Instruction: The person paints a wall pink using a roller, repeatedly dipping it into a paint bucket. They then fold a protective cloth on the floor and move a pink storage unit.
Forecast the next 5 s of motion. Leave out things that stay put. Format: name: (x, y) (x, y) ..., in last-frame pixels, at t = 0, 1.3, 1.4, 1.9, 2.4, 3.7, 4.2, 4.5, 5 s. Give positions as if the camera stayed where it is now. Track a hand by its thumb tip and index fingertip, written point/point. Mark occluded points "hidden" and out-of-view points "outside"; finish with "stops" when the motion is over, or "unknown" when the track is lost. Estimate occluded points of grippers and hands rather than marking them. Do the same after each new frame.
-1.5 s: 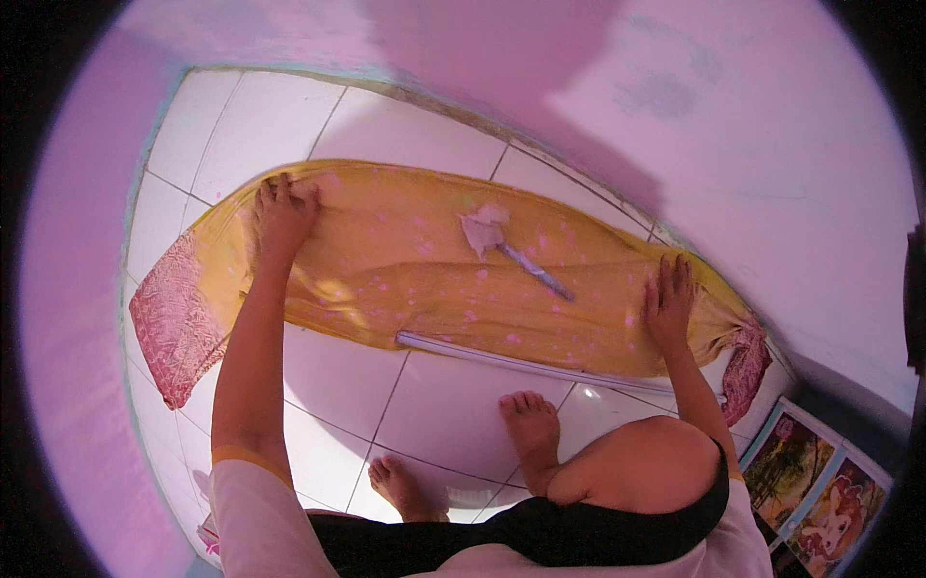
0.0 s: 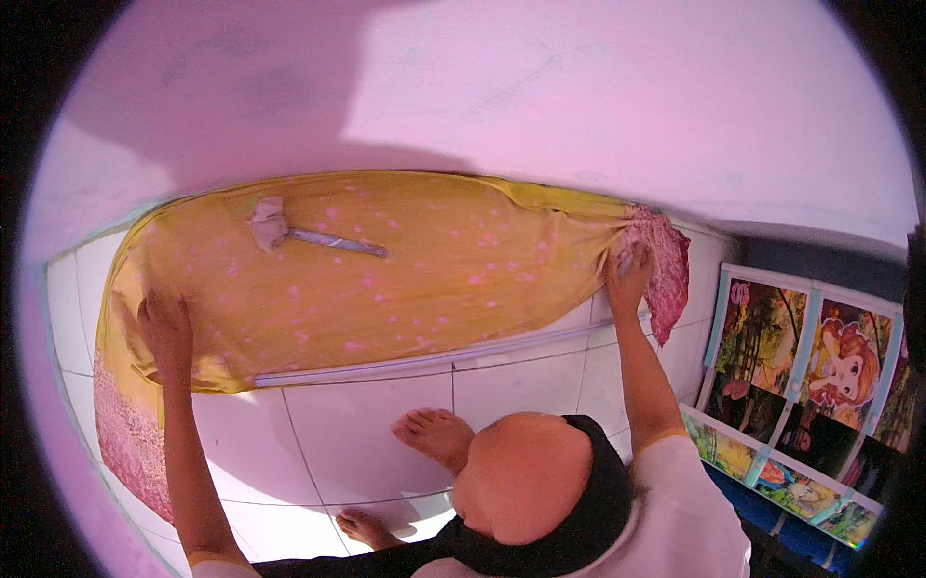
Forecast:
yellow cloth with red patterned ends: (362, 275) (194, 326) (191, 327) (182, 309) (203, 318) (219, 300) (316, 254) (353, 244) (384, 231)
left hand: (176, 300)/(149, 291) (133, 435)/(136, 461) (127, 431)/(129, 457) (104, 379)/(95, 401) (96, 337)/(84, 335) (184, 350)/(143, 352) (176, 352)/(140, 349) (171, 352)/(137, 345) (255, 347)/(205, 313)
right hand: (615, 255)/(637, 243) (169, 303)/(152, 271) (170, 302)/(153, 267) (182, 317)/(162, 280) (194, 342)/(179, 307) (183, 312)/(162, 287) (464, 305)/(455, 272) (484, 321)/(467, 292) (555, 262)/(564, 235)

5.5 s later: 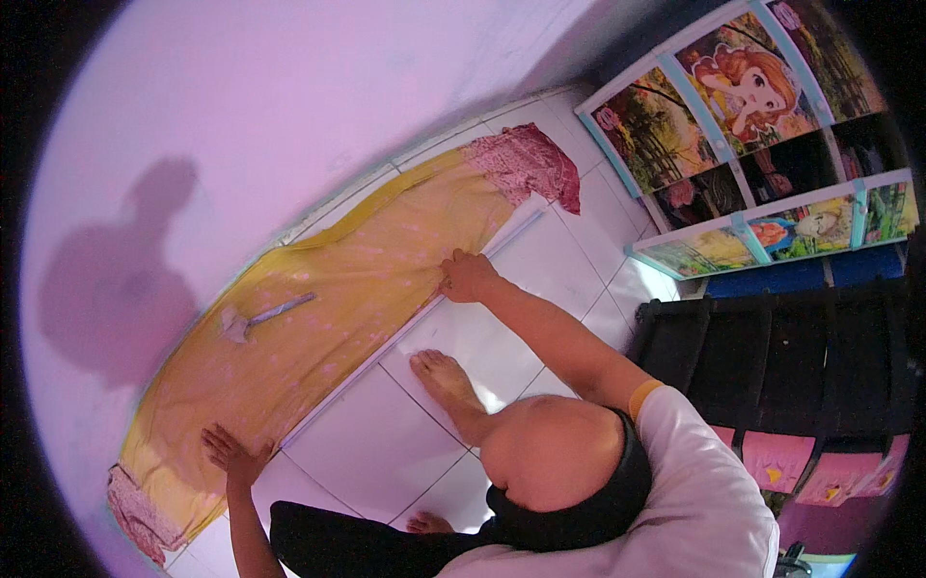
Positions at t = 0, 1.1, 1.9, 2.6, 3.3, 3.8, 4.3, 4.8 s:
yellow cloth with red patterned ends: (297, 318) (330, 303) (369, 292) stops
pink and black drawer unit: (781, 390) (781, 390) (781, 390) (846, 403) (829, 383) (818, 364) (813, 358) (802, 343)
wardrobe door with cartoon boy: (796, 228) (793, 215) (781, 191) stops
left hand: (268, 447)/(211, 424) (219, 436)/(197, 423) (277, 391)/(261, 382) (725, 447)/(694, 406) (742, 370)/(710, 337) (744, 341)/(713, 310) (746, 336)/(714, 308) (740, 341)/(712, 308)
right hand: (441, 289)/(444, 270) (734, 191)/(752, 208) (698, 488)/(688, 484) (739, 489)/(736, 472) (758, 452)/(750, 436) (759, 438)/(747, 427) (761, 437)/(747, 425) (752, 436)/(739, 424)

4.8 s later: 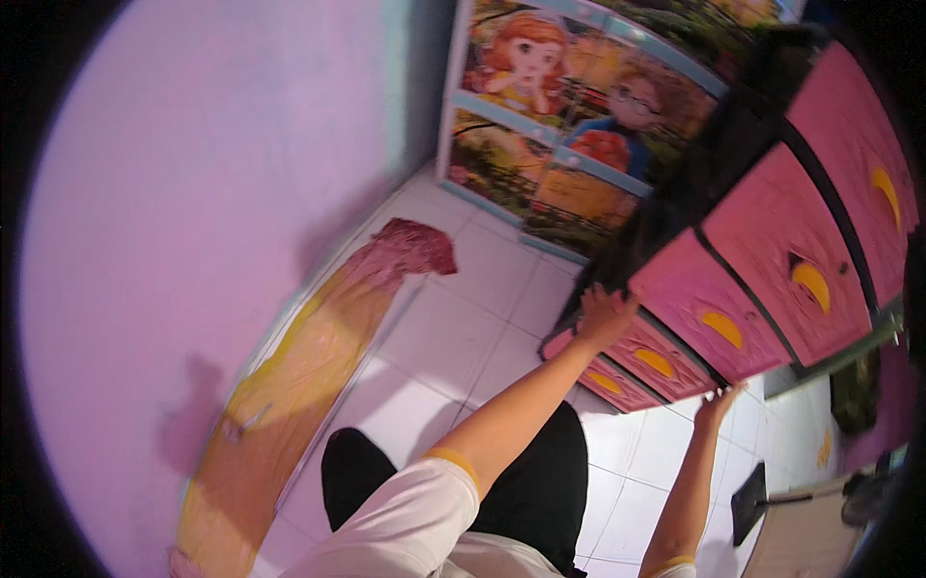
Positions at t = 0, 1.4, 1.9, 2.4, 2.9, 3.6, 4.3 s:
yellow cloth with red patterned ends: (268, 419) (268, 419) (289, 396) (302, 410) (285, 414) (266, 431) (258, 440)
pink and black drawer unit: (752, 253) (727, 276) (727, 276) (727, 276) hidden hidden hidden
long white pole: (354, 379) (354, 379) (354, 379) (354, 379) (354, 379) (354, 379) (343, 403)
left hand: (638, 302)/(602, 286) (303, 516)/(282, 503) (277, 472)/(265, 468) (330, 464)/(310, 458) (332, 453)/(312, 447) (341, 434)/(332, 427) (348, 427)/(344, 421)
right hand: (745, 386)/(733, 379) (491, 360)/(487, 349) (389, 288)/(391, 269) (376, 279)/(380, 266) (350, 262)/(356, 238) (407, 270)/(410, 259) (416, 329)/(402, 317)

